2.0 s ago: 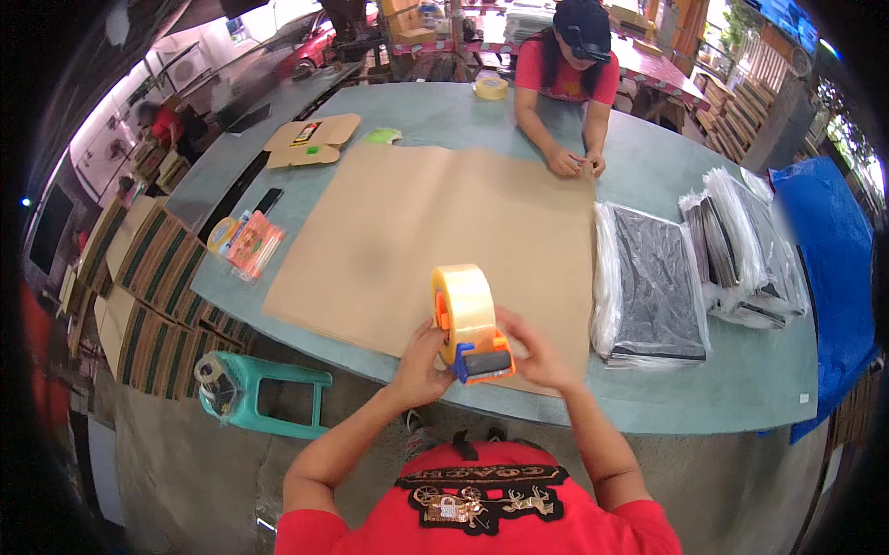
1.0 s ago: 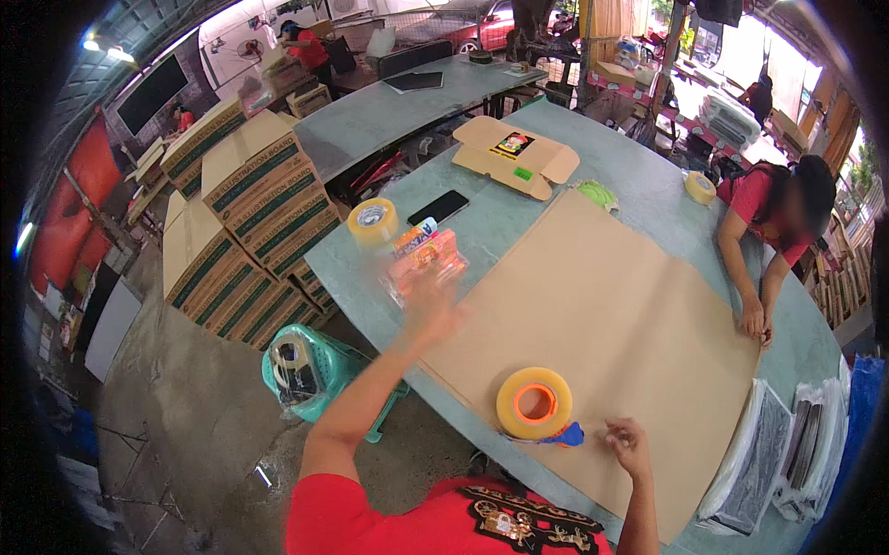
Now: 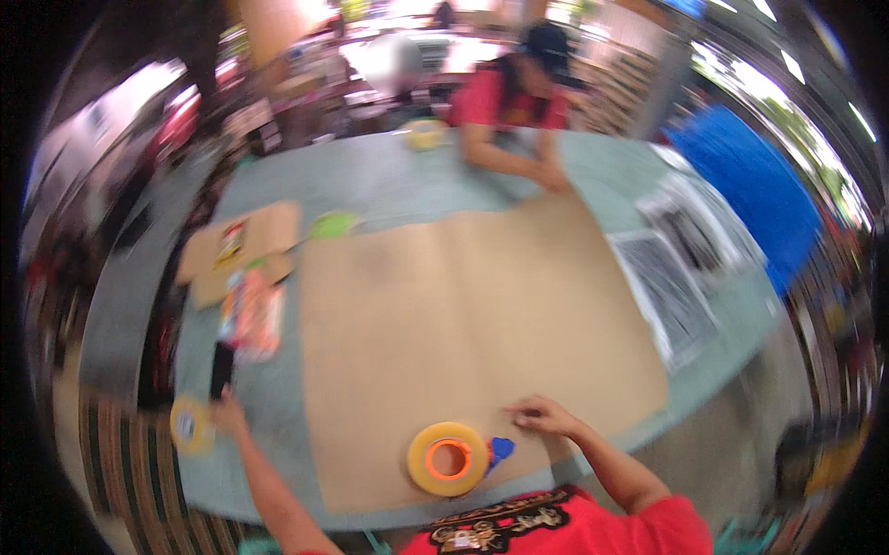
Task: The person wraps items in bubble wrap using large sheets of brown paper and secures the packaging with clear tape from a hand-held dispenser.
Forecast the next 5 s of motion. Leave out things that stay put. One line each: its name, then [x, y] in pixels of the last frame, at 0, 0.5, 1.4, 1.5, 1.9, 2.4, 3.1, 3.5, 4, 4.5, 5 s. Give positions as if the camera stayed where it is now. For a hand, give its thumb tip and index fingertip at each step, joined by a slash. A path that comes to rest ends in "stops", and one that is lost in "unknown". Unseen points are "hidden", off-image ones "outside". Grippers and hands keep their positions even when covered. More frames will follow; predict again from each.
orange and blue tape dispenser: [454, 458] [487, 424] [255, 456] [261, 470] stops
bundle of plastic-wrapped black panels: [663, 294] [663, 294] [663, 294] [663, 294] [663, 294] [663, 294] [663, 294] [650, 312] [663, 315] [696, 268] [501, 320]
large brown wrapping paper sheet: hidden [478, 370] [478, 370] [478, 370] [464, 360] [461, 355] [477, 346] stops
stack of brown paper sheets: [458, 347] [458, 347] [458, 347] [458, 347] [466, 360] [462, 355] [477, 346] stops
left hand: [223, 387]/[209, 399] [503, 467]/[488, 428] [302, 445]/[272, 439] [320, 438]/[295, 436] [311, 427]/[288, 429] [309, 425]/[296, 422] [306, 430]/[283, 420] [628, 352]/[618, 350] [643, 326]/[626, 336] [675, 313]/[650, 294] [440, 367]/[409, 343]
right hand: [516, 424]/[505, 411] [518, 402]/[517, 383] [641, 384]/[665, 366] [631, 381]/[652, 364] [592, 420]/[594, 409] [590, 423]/[593, 425] [660, 392]/[670, 375] [702, 319]/[712, 320] [690, 330]/[685, 343] [733, 333]/[732, 318] [578, 349]/[585, 302]

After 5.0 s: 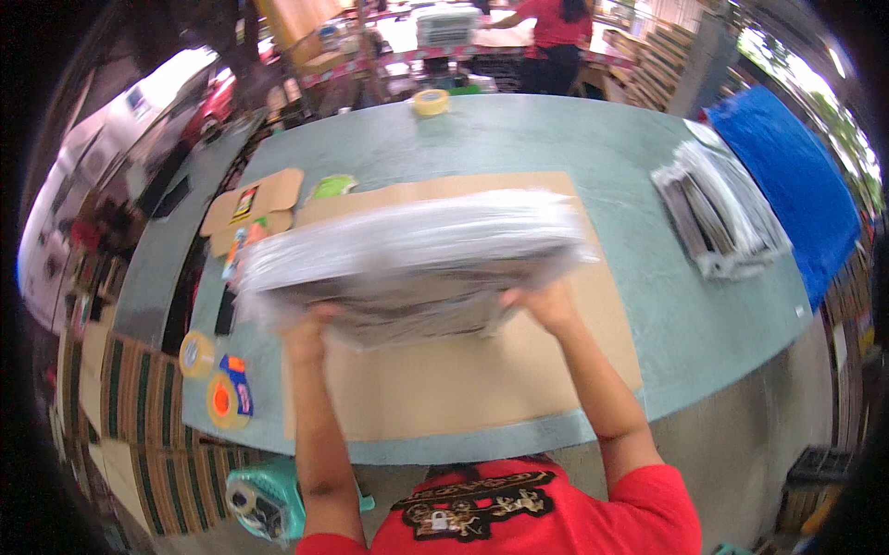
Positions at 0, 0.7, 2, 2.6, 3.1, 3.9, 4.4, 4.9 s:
bundle of plastic-wrapped black panels: [414, 266] [385, 261] [500, 295] [498, 292] [477, 295] [477, 294] [493, 281] [493, 281]
large brown wrapping paper sheet: [451, 354] [498, 338] [499, 378] [499, 378] [499, 378] [542, 306] [617, 276] [613, 259]
stack of brown paper sheets: [451, 354] [498, 338] [608, 293] stops
left hand: [331, 305]/[313, 283] [295, 287]/[256, 264] [345, 268]/[356, 243] [378, 341]/[381, 309] [435, 310]/[420, 340] [429, 305]/[408, 328] [623, 292]/[615, 300] [618, 287]/[613, 302]
right hand: [491, 301]/[513, 252] [596, 329]/[629, 327] [625, 241]/[600, 225] [562, 335]/[582, 280] [522, 292]/[542, 310] [651, 336]/[664, 329] [636, 324]/[642, 329] [626, 314]/[621, 303]

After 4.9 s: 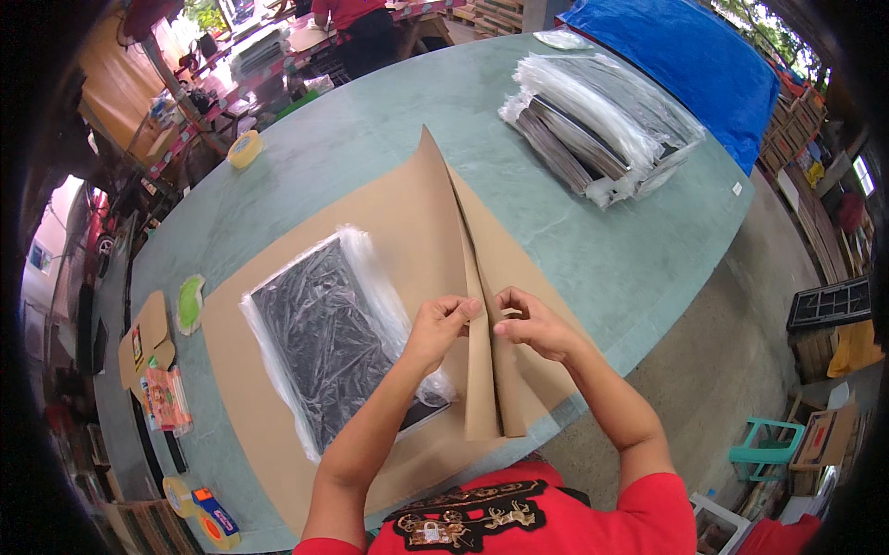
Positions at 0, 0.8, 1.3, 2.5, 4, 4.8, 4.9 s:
bundle of plastic-wrapped black panels: [340, 340] [311, 361] [308, 373] [303, 372] hidden hidden hidden
large brown wrapping paper sheet: [417, 305] [299, 371] [313, 362] [313, 372] [327, 351] [338, 350] [335, 347]
left hand: [473, 299]/[478, 314] [310, 340]/[279, 336] [293, 350]/[293, 344] [293, 350]/[279, 347] [368, 371]/[364, 377] [306, 412]/[308, 418] [289, 370]/[294, 381]
right hand: [493, 329]/[490, 309] [298, 379]/[313, 377] [317, 386]/[328, 386] [350, 337]/[351, 301] [355, 351]/[347, 306] [344, 346]/[342, 339] [347, 345]/[345, 338]

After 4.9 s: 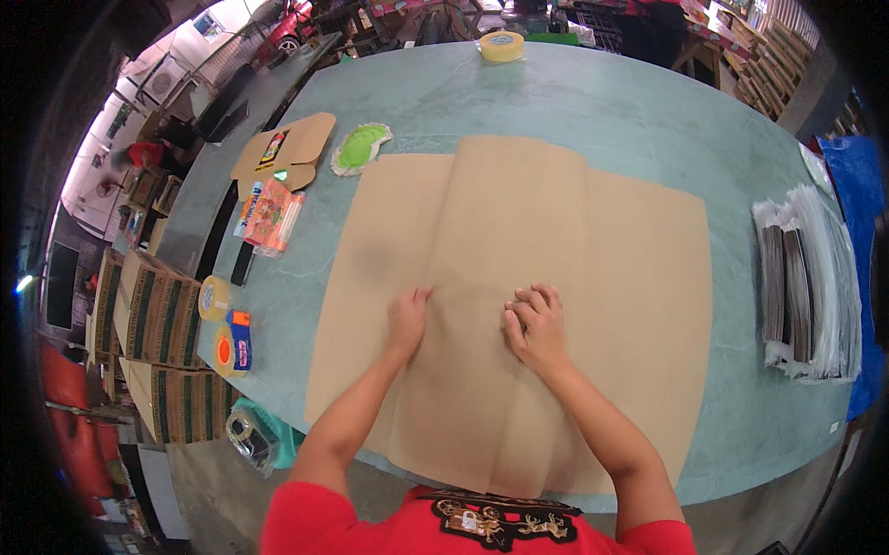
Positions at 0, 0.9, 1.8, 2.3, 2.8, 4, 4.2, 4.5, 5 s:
orange and blue tape dispenser: [232, 345] [264, 320] [538, 245] [522, 274] [531, 287] [489, 391] [489, 438] [490, 436] [436, 454]
left hand: [426, 291]/[421, 300] [271, 315]/[253, 295] [540, 278]/[530, 243] [525, 276]/[521, 241] [527, 266]/[532, 248] [483, 384]/[485, 352] [485, 441]/[482, 409] [482, 442]/[477, 408] [475, 441]/[456, 442]
right hand: [510, 318]/[510, 308] [512, 311]/[515, 305] [532, 178]/[539, 175] [547, 138]/[546, 134] [543, 178]/[547, 169] [506, 203]/[524, 178] [503, 200]/[524, 167] [468, 308]/[497, 254] [458, 305]/[486, 249]

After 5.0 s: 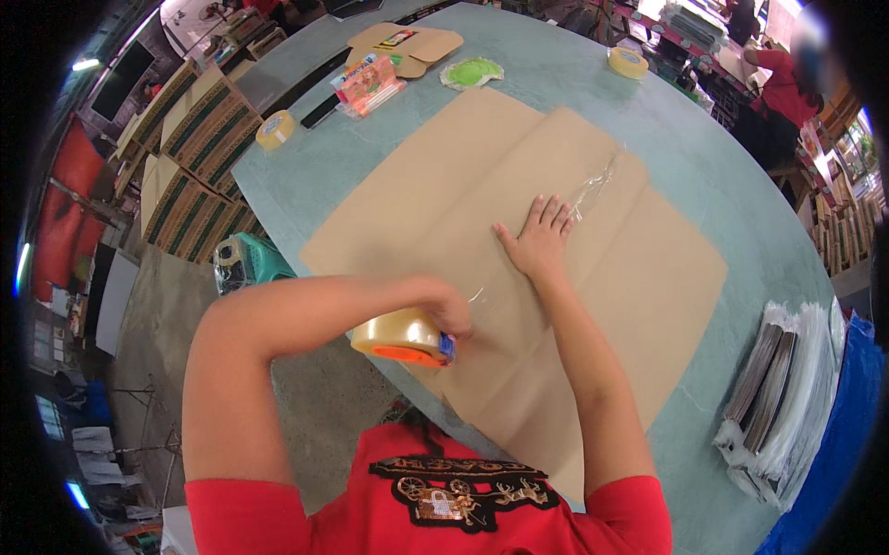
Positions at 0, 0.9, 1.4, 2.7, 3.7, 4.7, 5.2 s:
orange and blue tape dispenser: [406, 340] [324, 222] stops
large brown wrapping paper sheet: [514, 264] [514, 264] [522, 259] [522, 266] [517, 257] [486, 226] [498, 239]
left hand: [446, 346]/[428, 340] [374, 369]/[364, 344] [460, 364]/[467, 347] [387, 335]/[402, 324] [390, 331]/[401, 324] [307, 244]/[309, 238] [406, 299]/[412, 292]
right hand: [497, 226]/[542, 196] [480, 329]/[486, 300] [526, 267]/[547, 247] [438, 377]/[451, 374] [457, 367]/[484, 370] [436, 250]/[477, 219] [455, 252]/[483, 242]

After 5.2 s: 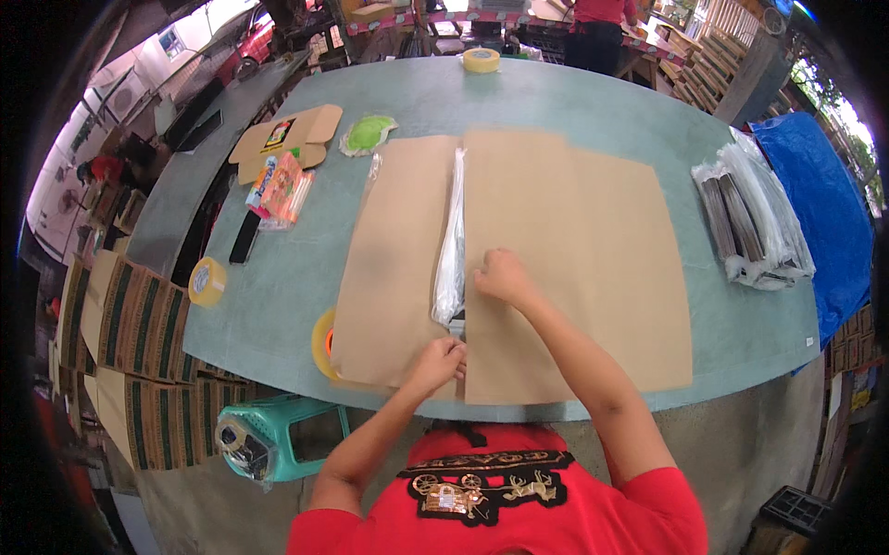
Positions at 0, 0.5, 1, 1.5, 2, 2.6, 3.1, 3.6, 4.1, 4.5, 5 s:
large brown wrapping paper sheet: [479, 264] [504, 263] [537, 261] [533, 246] [520, 245] [488, 257] [489, 255] [520, 242] [529, 254] [523, 249] [518, 259]
left hand: [462, 353]/[461, 346] [488, 312]/[484, 310] [518, 284]/[518, 292] [581, 294]/[575, 293] [479, 251]/[455, 227] [360, 235]/[346, 237] [377, 226]/[375, 231] [535, 252]/[526, 257] [548, 282]/[529, 267] [565, 299]/[556, 258] [523, 349]/[523, 334]
right hand: [470, 290]/[483, 269] [495, 308]/[504, 311] [529, 305]/[534, 306] [597, 241]/[608, 232] [483, 260]/[490, 265] [484, 263]/[481, 241] [505, 258]/[507, 226] [532, 241]/[523, 218] [529, 234]/[525, 220] [515, 177]/[527, 157] [537, 404]/[529, 381]

